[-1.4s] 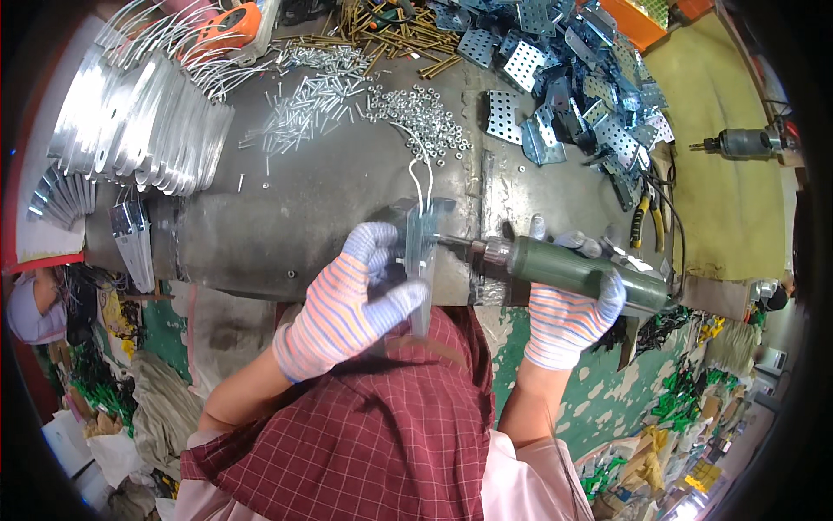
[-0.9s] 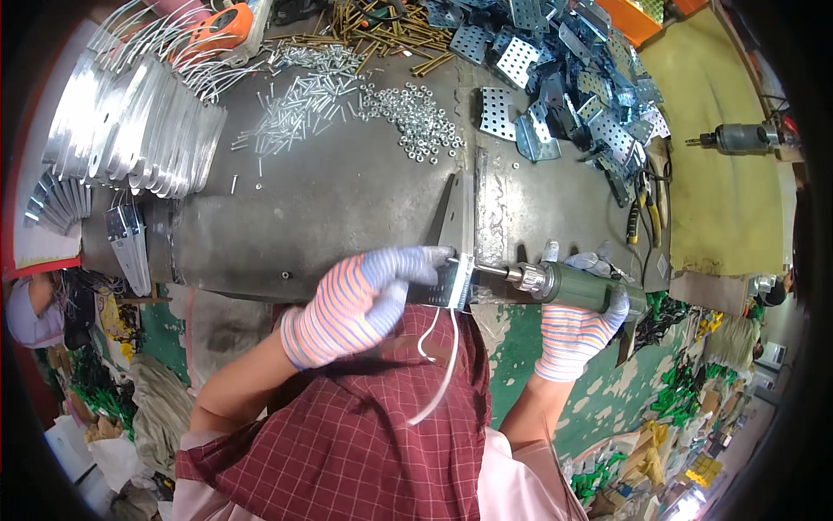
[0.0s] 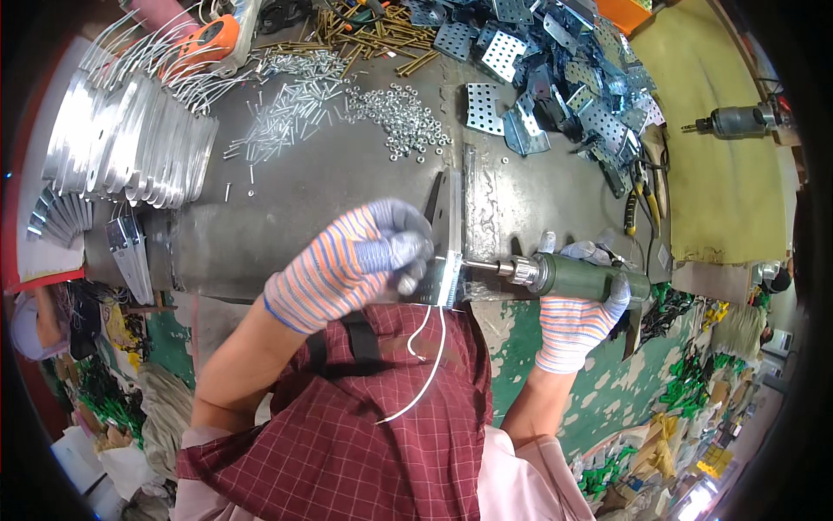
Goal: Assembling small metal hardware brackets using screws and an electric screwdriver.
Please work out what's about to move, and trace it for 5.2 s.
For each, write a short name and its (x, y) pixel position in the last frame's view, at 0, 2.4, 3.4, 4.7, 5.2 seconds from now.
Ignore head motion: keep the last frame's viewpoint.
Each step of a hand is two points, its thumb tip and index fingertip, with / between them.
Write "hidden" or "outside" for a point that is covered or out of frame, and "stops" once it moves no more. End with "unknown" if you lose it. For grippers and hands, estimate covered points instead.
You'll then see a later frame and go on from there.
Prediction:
green electric screwdriver: (570, 276) (583, 186) (577, 209) stops
wired metal plate with brackets attached: (449, 250) (259, 225) hidden (119, 263) (119, 263)
tapered metal plate with white wires: hidden hidden (71, 157) (287, 264) (302, 283)
perforated blue metal bracket: hidden hidden hidden (375, 218) (297, 225)
left hand: (415, 237)/(424, 230) (290, 264)/(232, 229) (96, 166)/(80, 169) (264, 245)/(294, 218) (290, 254)/(321, 240)
right hand: (628, 281)/(609, 252) (588, 223)/(609, 179) (452, 246)/(459, 214) (397, 218)/(411, 208) (313, 206)/(312, 189)

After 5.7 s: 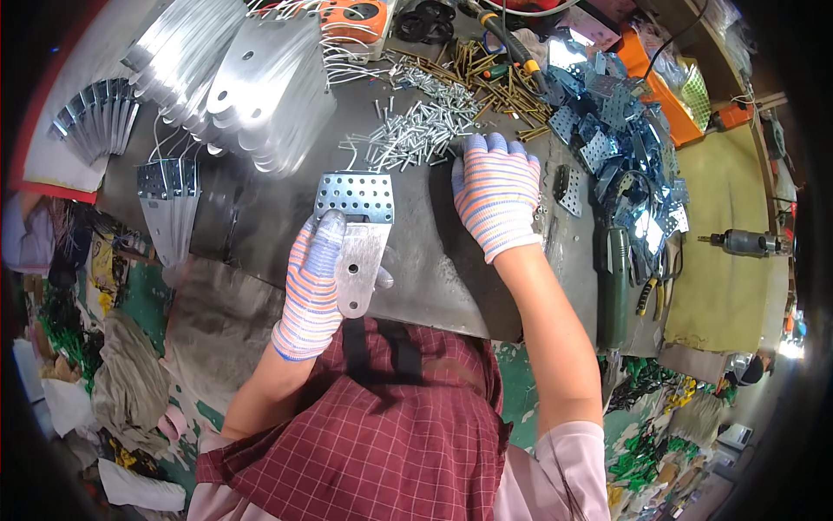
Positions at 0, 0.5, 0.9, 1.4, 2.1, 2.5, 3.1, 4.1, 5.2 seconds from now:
tapered metal plate with white wires: (358, 258) (381, 257) (378, 260) (361, 255) (426, 254) (550, 280) (580, 313) (514, 302) (509, 304)
perforated blue metal bracket: (355, 198) (377, 209) (378, 234) (358, 191) (438, 213) (555, 242) (586, 269) (526, 249) (518, 264)
perforated blue metal bracket: (569, 189) (569, 189) (569, 189) (569, 189) (569, 189) (569, 189) (486, 260) (507, 262) (506, 262)
left hand: (335, 217)/(361, 216) (359, 235)/(372, 221) (376, 248)/(374, 224) (334, 213)/(360, 212) (439, 256)/(436, 229) (556, 298)/(563, 266) (473, 250)/(486, 237) (492, 244)/(481, 235) (506, 272)/(491, 249)
right hand: (462, 163)/(475, 146) (427, 249)/(437, 240) (411, 245)/(427, 232) (444, 175)/(452, 160) (435, 258)/(462, 238) (545, 310)/(586, 259) (596, 345)/(615, 284) (529, 346)/(555, 273) (493, 350)/(543, 293)

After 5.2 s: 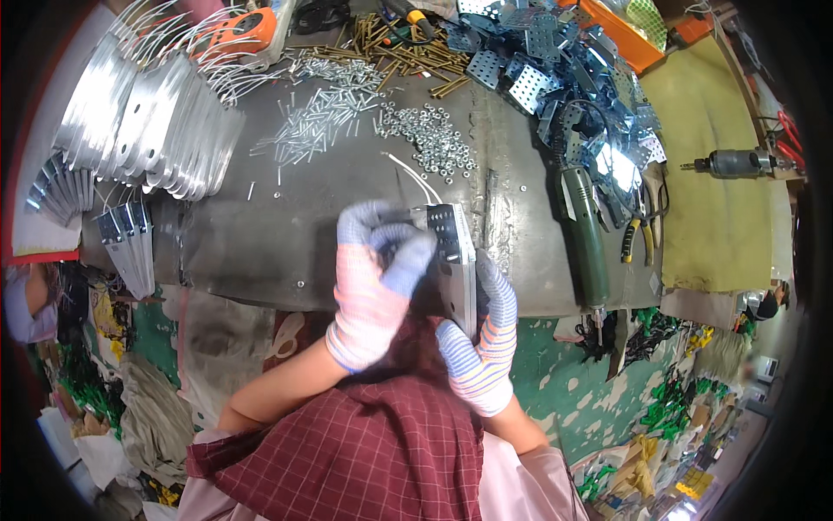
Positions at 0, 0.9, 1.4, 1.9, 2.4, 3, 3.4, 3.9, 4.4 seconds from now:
green electric screwdriver: (584, 241) (599, 288) (560, 295) stops
tapered metal plate with white wires: (461, 276) (444, 282) (442, 287) (447, 288) (446, 291) (446, 291) (446, 292) (439, 291) (425, 287)
perforated blue metal bracket: (463, 232) (460, 243) (457, 248) (462, 250) (468, 253) (466, 251) (465, 251) (458, 246) (437, 246)
perforated blue metal bracket: (442, 232) (446, 239) (445, 245) (448, 244) (447, 248) (447, 245) (446, 244) (439, 242) (419, 245)
left hand: (429, 244)/(409, 222) (452, 271)/(443, 255) (447, 275)/(438, 261) (454, 280)/(448, 261) (420, 182)/(411, 169) (426, 264)/(437, 254) (434, 267)/(443, 260) (435, 275)/(430, 266) (422, 302)/(403, 259)
right hand: (440, 329)/(481, 260) (666, 293)/(640, 255) (615, 301)/(599, 257) (616, 301)/(597, 255) (618, 299)/(599, 249) (616, 296)/(599, 255) (614, 298)/(605, 262) (615, 310)/(610, 266) (615, 304)/(603, 267)

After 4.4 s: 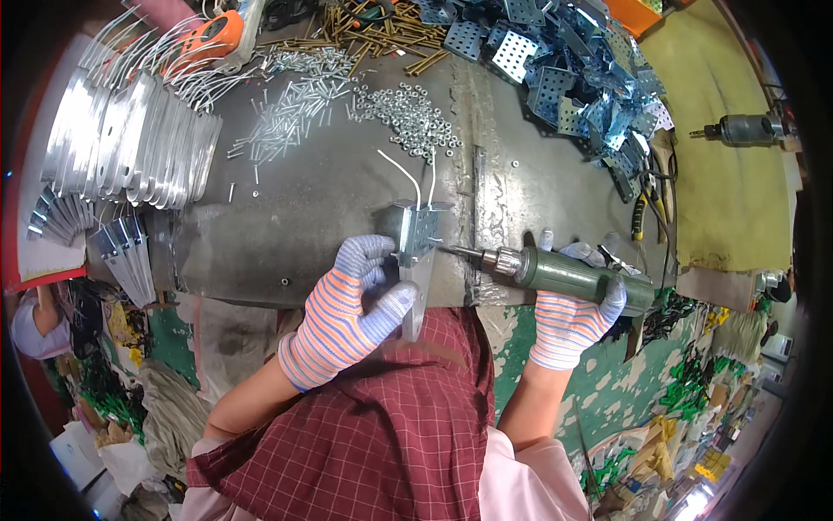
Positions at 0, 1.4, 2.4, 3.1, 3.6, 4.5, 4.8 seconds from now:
green electric screwdriver: (566, 276) (582, 291) (575, 283) (587, 289) (653, 247) (561, 186) (561, 186)
tapered metal plate with white wires: (416, 276) (458, 238) (450, 242) (444, 244) (455, 249) (112, 284) (114, 273)
perforated blue metal bracket: (427, 232) (465, 289) (454, 288) (443, 288) (471, 290) hidden hidden
perforated blue metal bracket: (407, 232) (446, 288) (438, 289) (431, 289) (456, 293) (106, 247) (106, 247)
left hand: (409, 293)/(388, 248) (416, 189)/(427, 161) (422, 261)/(438, 255) (425, 269)/(419, 264) (423, 264)/(437, 241) (124, 270)/(96, 270) (152, 293)/(117, 289)
right hand: (625, 287)/(610, 246) (639, 300)/(621, 260) (630, 289)/(620, 250) (642, 302)/(638, 246) (660, 253)/(651, 195) (426, 255)/(423, 220) (424, 253)/(423, 222)

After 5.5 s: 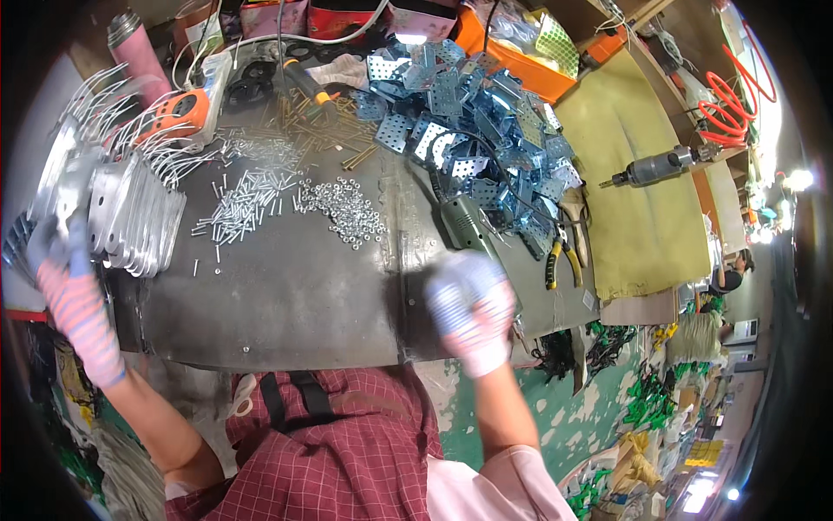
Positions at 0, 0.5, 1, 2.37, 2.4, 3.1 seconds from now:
tapered metal plate with white wires: (68, 195) (251, 300) (274, 332) (224, 320) (223, 321) (230, 316)
perforated blue metal bracket: hidden (556, 184) (356, 314) (207, 275) (207, 276) (211, 270)
left hand: (63, 246)/(46, 221) (251, 320)/(255, 284) (262, 320)/(279, 292) (191, 299)/(214, 287) (191, 301)/(214, 288) (200, 303)/(218, 285)
right hand: (436, 281)/(441, 262) (545, 184)/(553, 185) (364, 308)/(375, 294) (271, 280)/(276, 263) (267, 289)/(271, 273) (276, 211)/(298, 193)

